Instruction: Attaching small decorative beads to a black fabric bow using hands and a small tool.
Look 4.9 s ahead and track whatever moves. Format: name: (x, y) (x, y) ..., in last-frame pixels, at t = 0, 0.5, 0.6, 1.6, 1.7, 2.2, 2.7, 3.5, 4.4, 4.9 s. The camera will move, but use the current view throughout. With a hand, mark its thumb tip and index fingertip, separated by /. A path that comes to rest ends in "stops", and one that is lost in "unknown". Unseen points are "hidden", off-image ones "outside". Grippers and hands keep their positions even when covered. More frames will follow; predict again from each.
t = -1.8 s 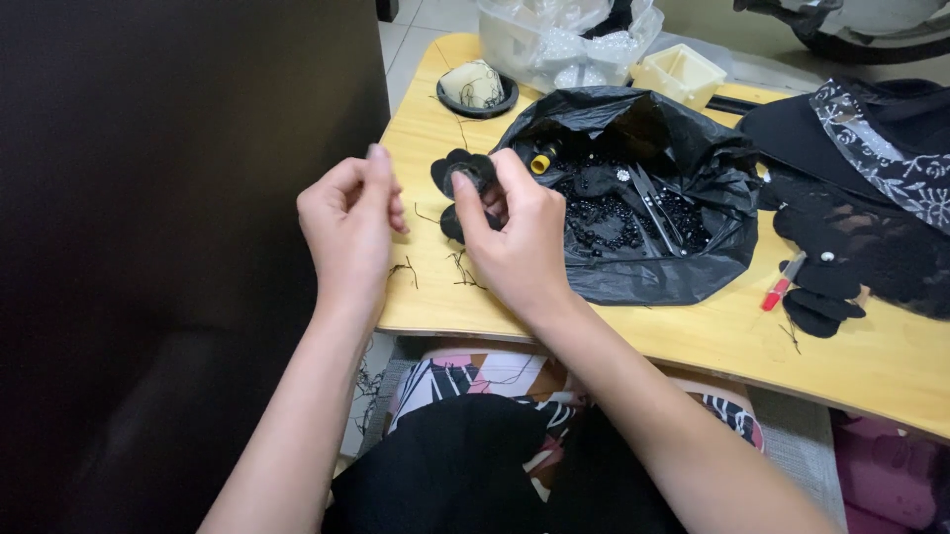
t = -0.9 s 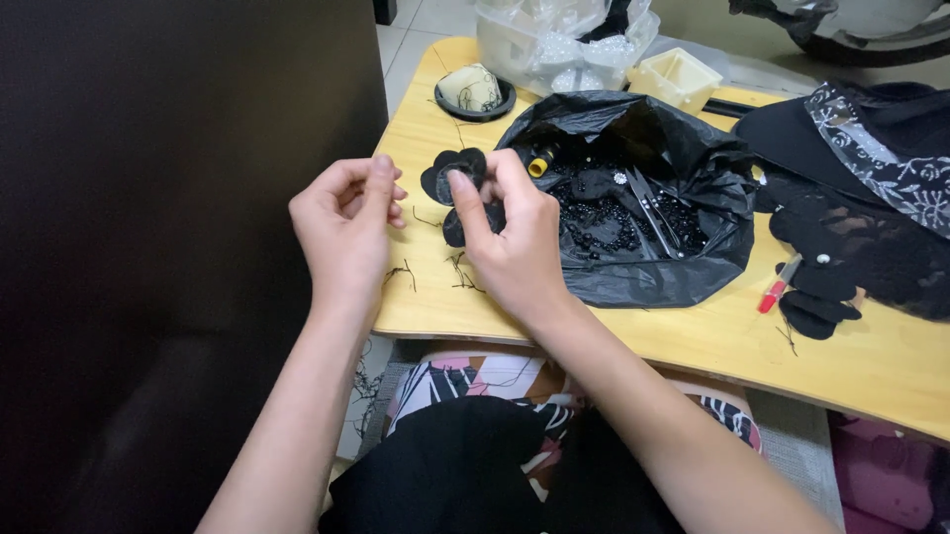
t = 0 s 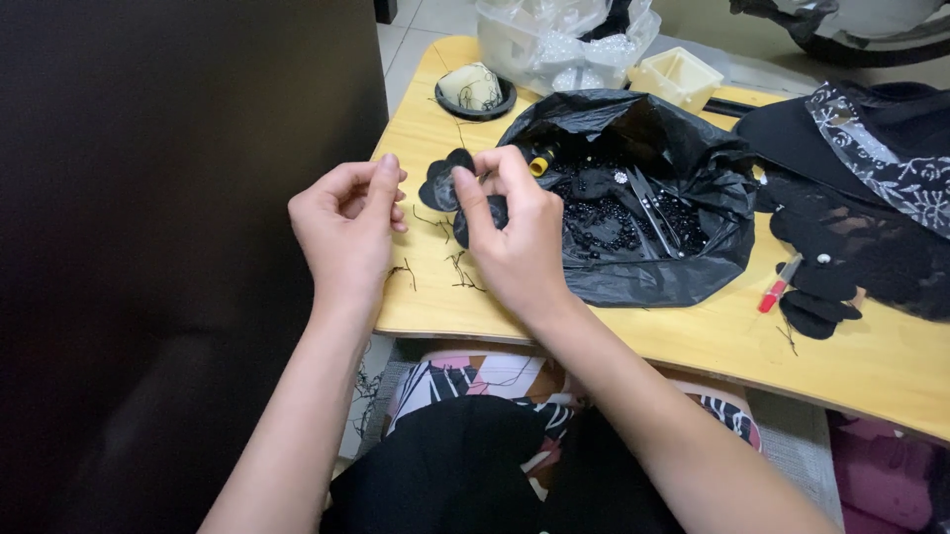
black fabric bow with large rhinestone: (463, 197) (460, 196) (457, 197) (436, 188) (434, 182) (424, 184) (431, 195) (455, 186) (448, 184) (474, 179)
left hand: (394, 160)/(404, 170) (413, 193)/(401, 143) (385, 161)/(403, 147) (384, 151)/(408, 174) (374, 145)/(402, 168) (411, 161)/(409, 163) (427, 178)/(405, 167) (442, 188)/(416, 168) (430, 166)/(431, 163) (413, 163)/(423, 165)
right hand: (461, 167)/(464, 176) (477, 162)/(470, 190) (483, 163)/(471, 194) (451, 179)/(451, 181) (447, 181)/(447, 178) (438, 195)/(444, 189) (448, 179)/(452, 162) (465, 165)/(475, 157) (444, 172)/(450, 162) (486, 177)/(488, 177)

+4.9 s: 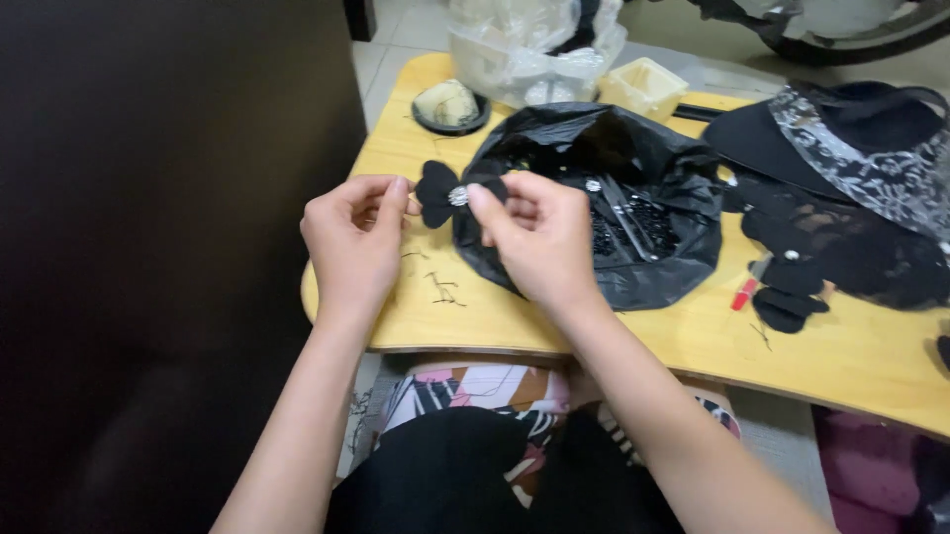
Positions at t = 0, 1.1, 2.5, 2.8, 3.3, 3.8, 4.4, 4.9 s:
black fabric bow with large rhinestone: (459, 196) (841, 273) stops
black fabric bow with small rhinestone: (591, 187) (591, 187) (599, 190) (604, 187) (603, 190) (602, 191) (666, 211) (600, 200)
left hand: (402, 179)/(411, 181) (426, 171)/(449, 166) (555, 192)/(556, 188) (572, 202)/(560, 190) (559, 200)/(558, 202) (561, 199)/(558, 198) (531, 207)/(530, 202) (567, 198)/(555, 202)
right hand: (473, 191)/(476, 191) (559, 214)/(553, 187) (595, 188)/(601, 184) (605, 188)/(611, 184) (602, 187)/(609, 186) (600, 190)/(606, 188) (643, 184)/(648, 189) (602, 197)/(604, 198)

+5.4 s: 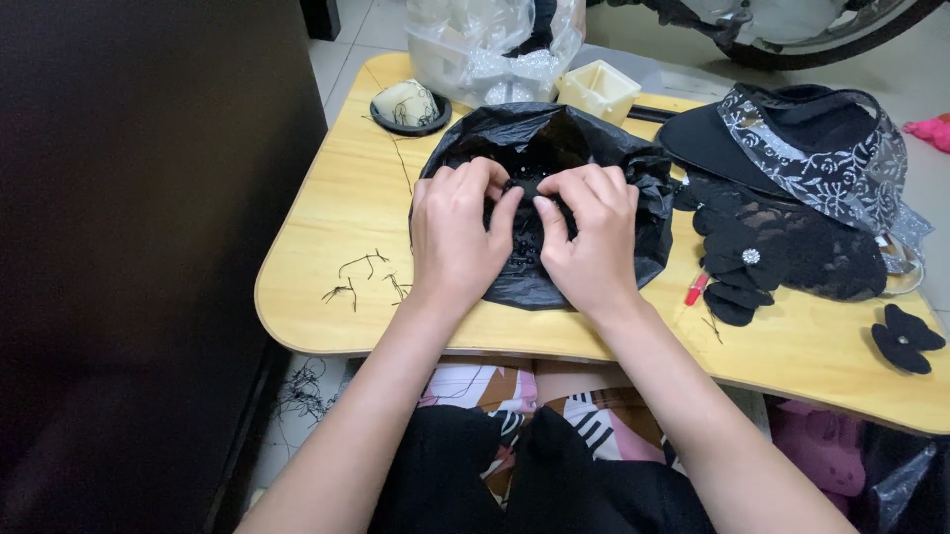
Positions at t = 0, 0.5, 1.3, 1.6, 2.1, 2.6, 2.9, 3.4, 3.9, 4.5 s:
black fabric bow with small rhinestone: (530, 196) (520, 184) (483, 211) (498, 220) (498, 219) (504, 217) (502, 210) (498, 199) (492, 212) (496, 213)
small metal thread snips: hidden hidden (572, 205) (576, 171) (542, 203) (527, 195) (521, 192) (513, 201) (563, 178) (549, 180)
left hand: (518, 193)/(504, 188) (514, 178)/(504, 174) (470, 165)/(470, 150) (497, 187)/(477, 158) (491, 190)/(469, 159) (495, 196)/(479, 164) (493, 199)/(480, 170) (491, 201)/(479, 169) (483, 181)/(466, 159) (481, 183)/(468, 159)
right hand: (540, 197)/(538, 197) (535, 184)/(536, 188) (562, 211)/(579, 208) (571, 165)/(578, 174) (528, 195)/(535, 204) (514, 197)/(539, 210) (511, 196)/(537, 206) (507, 205)/(525, 230) (535, 164)/(553, 185) (510, 162)/(508, 195)

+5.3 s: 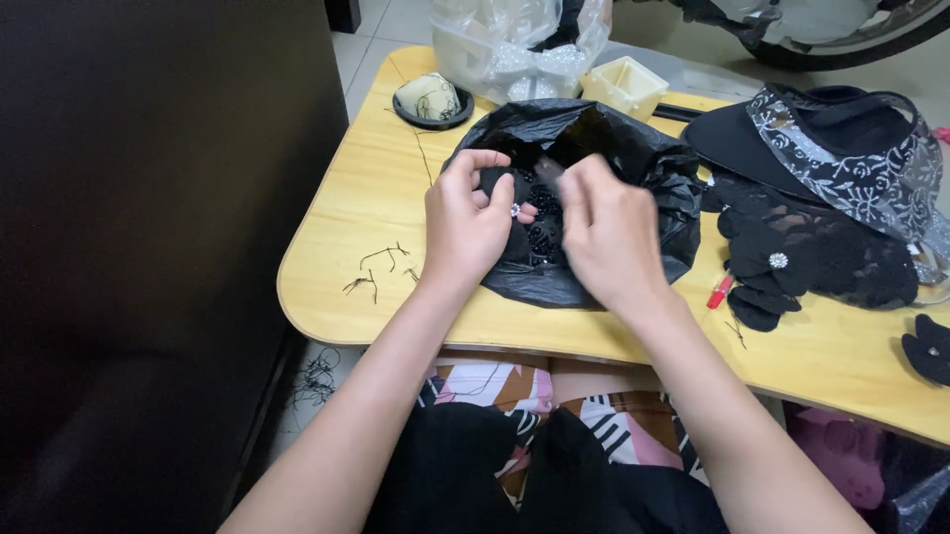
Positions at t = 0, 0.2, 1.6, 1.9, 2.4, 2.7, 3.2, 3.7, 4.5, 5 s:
black fabric bow with small rhinestone: (514, 211) (515, 209) (517, 207) (522, 213) (518, 217) (517, 216) (525, 221) (528, 222) (566, 184) (571, 187)
small metal thread snips: (557, 179) (554, 202) (532, 189) (557, 182) hidden hidden hidden hidden hidden hidden
left hand: (504, 179)/(509, 164) (502, 182)/(502, 166) (502, 190)/(505, 168) (501, 188)/(500, 166) (508, 184)/(493, 150) (510, 180)/(496, 152) (520, 173)/(525, 169) (512, 168)/(525, 175) (526, 176)/(526, 173) (518, 181)/(525, 196)
right hand: (562, 181)/(562, 196) (538, 200)/(545, 213) (532, 187)/(551, 212) (551, 189)/(572, 203) (523, 165)/(519, 169) (553, 160)/(550, 151) (536, 163)/(534, 178) (541, 162)/(541, 179) (598, 130)/(577, 158) (616, 133)/(590, 161)

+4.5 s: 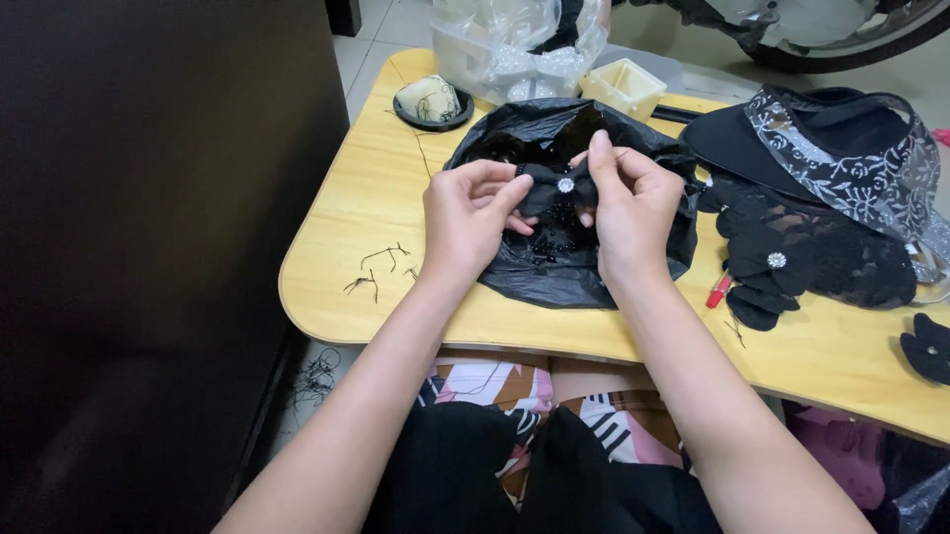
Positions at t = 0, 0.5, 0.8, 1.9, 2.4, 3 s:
black fabric bow with small rhinestone: (564, 185) (569, 188) (571, 187) (520, 213) stops
small metal thread snips: hidden hidden hidden (593, 198) (576, 188) (555, 175)
left hand: (524, 177)/(524, 174) (516, 182)/(524, 197) (511, 177)/(519, 194) (510, 179)/(498, 162) (507, 187)/(500, 168) (503, 185)/(493, 166)
right hand: (596, 131)/(575, 159) (613, 134)/(588, 162) (623, 136)/(593, 158) (592, 202)/(600, 191) (606, 176)/(606, 178) (584, 184)/(550, 163)

